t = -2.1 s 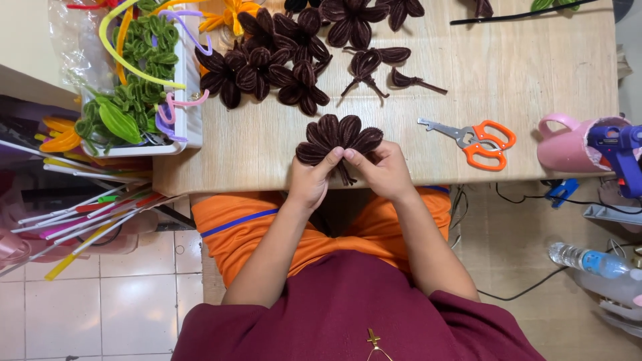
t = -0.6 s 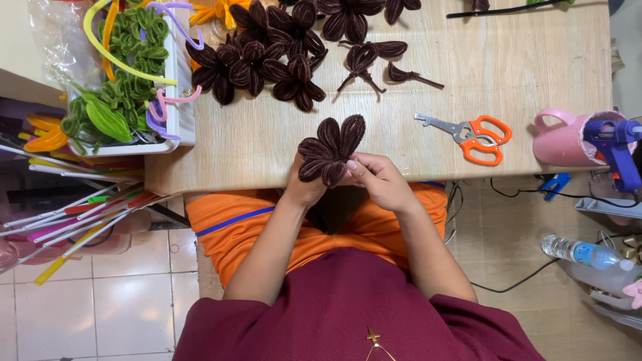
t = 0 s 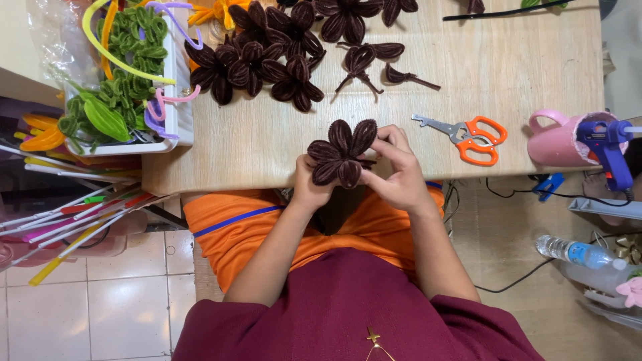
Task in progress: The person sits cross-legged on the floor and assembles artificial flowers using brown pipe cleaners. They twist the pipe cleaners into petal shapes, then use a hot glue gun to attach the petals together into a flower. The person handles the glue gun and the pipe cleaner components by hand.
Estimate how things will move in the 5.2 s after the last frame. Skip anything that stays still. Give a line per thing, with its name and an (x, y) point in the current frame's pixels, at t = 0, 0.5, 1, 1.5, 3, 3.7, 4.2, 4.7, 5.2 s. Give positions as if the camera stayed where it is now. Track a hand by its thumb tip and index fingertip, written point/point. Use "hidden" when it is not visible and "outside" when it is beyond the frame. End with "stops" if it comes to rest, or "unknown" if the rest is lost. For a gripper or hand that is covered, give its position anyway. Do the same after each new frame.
brown pipe cleaner flower: (343, 155) (342, 149) (352, 150) (349, 153) (348, 159) (356, 150) (371, 151) (360, 158) (365, 152)
left hand: (349, 162)/(337, 173) (343, 158)/(352, 155) (343, 162)/(350, 166) (346, 160)/(351, 160) (349, 168)/(353, 155) (376, 171)/(373, 126) (307, 142)/(304, 102) (353, 159)/(361, 160) (350, 160)/(367, 160)
right hand: (353, 167)/(358, 134) (355, 160)/(348, 150) (364, 153)/(359, 162) (363, 152)/(360, 154) (363, 154)/(361, 161) (360, 165)/(359, 165) (386, 155)/(384, 158) (370, 157)/(372, 161) (369, 157)/(369, 162)

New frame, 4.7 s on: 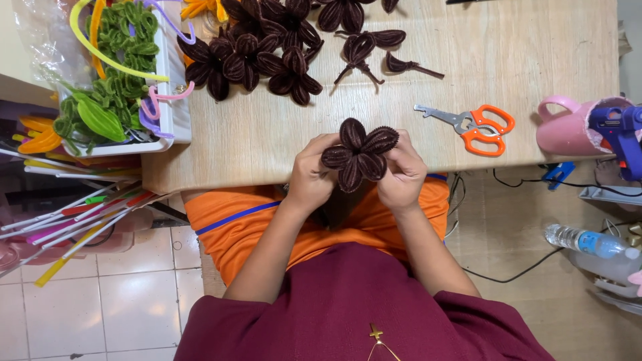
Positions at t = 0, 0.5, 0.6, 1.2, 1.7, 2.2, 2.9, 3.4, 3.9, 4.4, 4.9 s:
brown pipe cleaner flower: (358, 153) (363, 147) (361, 147) (360, 137) (361, 138) (356, 149) (349, 139) (341, 139) (344, 137) (348, 135) (339, 115)
blue hot glue gun: (619, 128) (619, 128) (619, 128) (619, 128) (619, 128) (619, 128) (619, 128) (619, 128) (617, 123) (635, 111) (432, 144)
left hand: (351, 154)/(359, 156) (348, 156)/(365, 155) (346, 158)/(358, 158) (355, 159)/(360, 156) (366, 166)/(374, 162) (355, 170)/(363, 174) (347, 152)/(355, 153) (335, 156)/(348, 144) (337, 156)/(351, 143) (343, 150)/(355, 144) (333, 130)/(339, 130)
right hand: (369, 152)/(371, 156) (367, 152)/(368, 157) (368, 152)/(368, 158) (367, 146)/(370, 154) (367, 148)/(372, 160) (364, 156)/(367, 165) (373, 152)/(375, 149) (537, 128)/(545, 122) (599, 135)/(625, 139) (640, 122)/(624, 155) (430, 153)/(421, 152)

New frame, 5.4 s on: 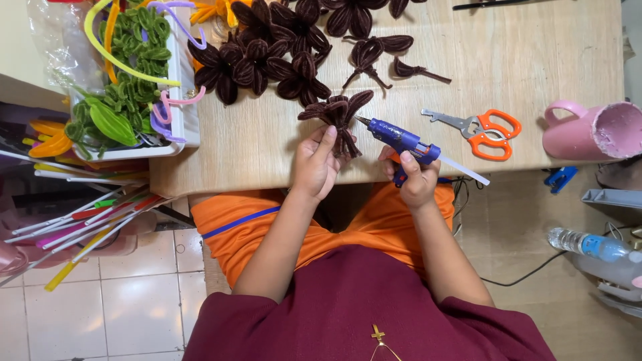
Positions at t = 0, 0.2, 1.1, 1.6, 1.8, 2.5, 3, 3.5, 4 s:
blue hot glue gun: (404, 143) (403, 144) (399, 146) (396, 148) (396, 148) (392, 149) (397, 148) stops
right hand: (402, 150)/(385, 154) (401, 150)/(382, 156) (398, 151)/(384, 161) (393, 151)/(383, 162) (392, 152)/(382, 163) (390, 155)/(381, 168) (396, 154)/(384, 164) (399, 151)/(385, 159) (401, 150)/(387, 160)

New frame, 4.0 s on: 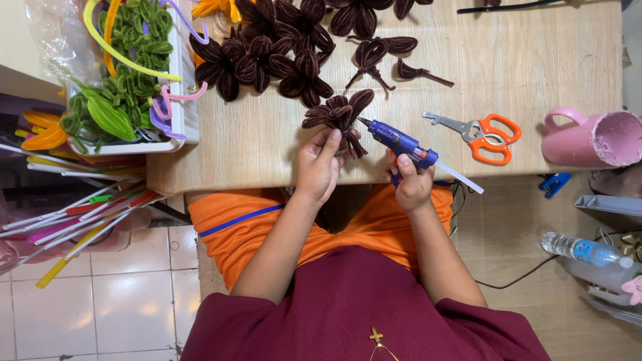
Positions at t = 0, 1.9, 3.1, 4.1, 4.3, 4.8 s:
brown pipe cleaner flower: (340, 116) (345, 122) (357, 137) (353, 137) (359, 141) (374, 132)
blue hot glue gun: (403, 146) hidden (626, 139) stops
left hand: (339, 131)/(343, 130) (340, 136)/(344, 142) (363, 150)/(364, 148) (356, 153)/(351, 156) (360, 153)/(361, 161) (366, 152)/(372, 144)

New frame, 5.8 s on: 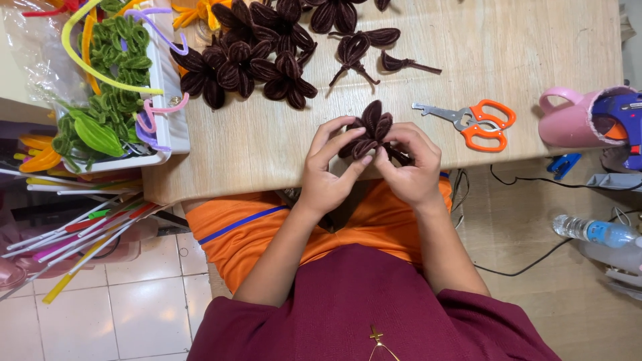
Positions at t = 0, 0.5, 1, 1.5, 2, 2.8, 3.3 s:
brown pipe cleaner flower: (368, 134) (353, 143) (342, 133) (341, 133) (349, 134) (353, 141) (345, 135)
left hand: (370, 156)/(363, 128) (367, 160)/(355, 140) (351, 151)/(339, 142) (351, 148)/(340, 143) (357, 146)/(345, 143) (354, 150)/(349, 144) (352, 149)/(342, 140)
right hand: (378, 142)/(383, 137) (370, 152)/(386, 140) (405, 126)/(395, 144) (364, 148)/(369, 135) (353, 146)/(357, 145) (364, 141)/(364, 143) (373, 140)/(369, 136)

